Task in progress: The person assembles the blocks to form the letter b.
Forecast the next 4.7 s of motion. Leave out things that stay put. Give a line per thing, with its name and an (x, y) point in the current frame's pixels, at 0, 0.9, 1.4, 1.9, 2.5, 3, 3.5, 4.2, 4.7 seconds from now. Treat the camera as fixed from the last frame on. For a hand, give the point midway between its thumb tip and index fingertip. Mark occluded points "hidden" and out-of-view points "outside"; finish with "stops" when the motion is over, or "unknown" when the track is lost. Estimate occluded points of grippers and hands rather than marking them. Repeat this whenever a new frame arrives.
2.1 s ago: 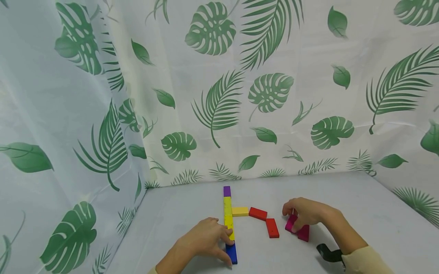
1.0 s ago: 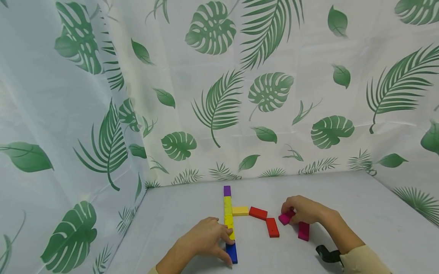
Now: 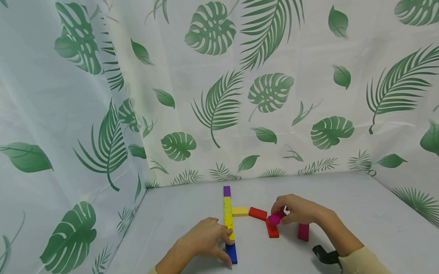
magenta block: (277, 218) (268, 230) (266, 241) (266, 246) stops
right hand: (282, 220) (273, 233) (270, 242) (270, 246) stops

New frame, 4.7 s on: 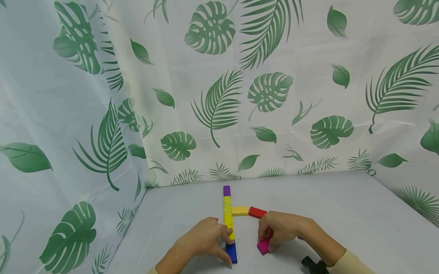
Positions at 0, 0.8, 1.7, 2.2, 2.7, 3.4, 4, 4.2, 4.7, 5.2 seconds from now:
magenta block: (303, 233) (303, 233) (303, 233) (303, 233) (303, 230) (296, 225) (290, 220) (287, 215) (281, 208) (272, 207)
right hand: (270, 245) (268, 226) (286, 214) (292, 215) (304, 224) (301, 225) (294, 221) (292, 216) (285, 208) (273, 207)

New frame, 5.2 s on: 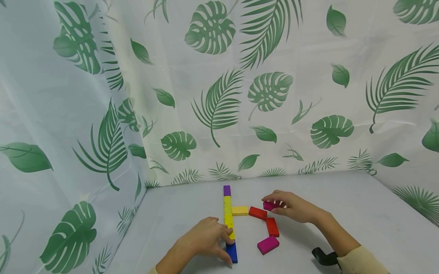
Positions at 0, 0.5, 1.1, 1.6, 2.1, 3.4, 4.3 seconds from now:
magenta block: (272, 206) (263, 211) (254, 219) (249, 225) (247, 235) (245, 247) (245, 248)
right hand: (273, 206) (264, 211) (256, 218) (252, 224) (250, 234) (249, 244) (249, 247)

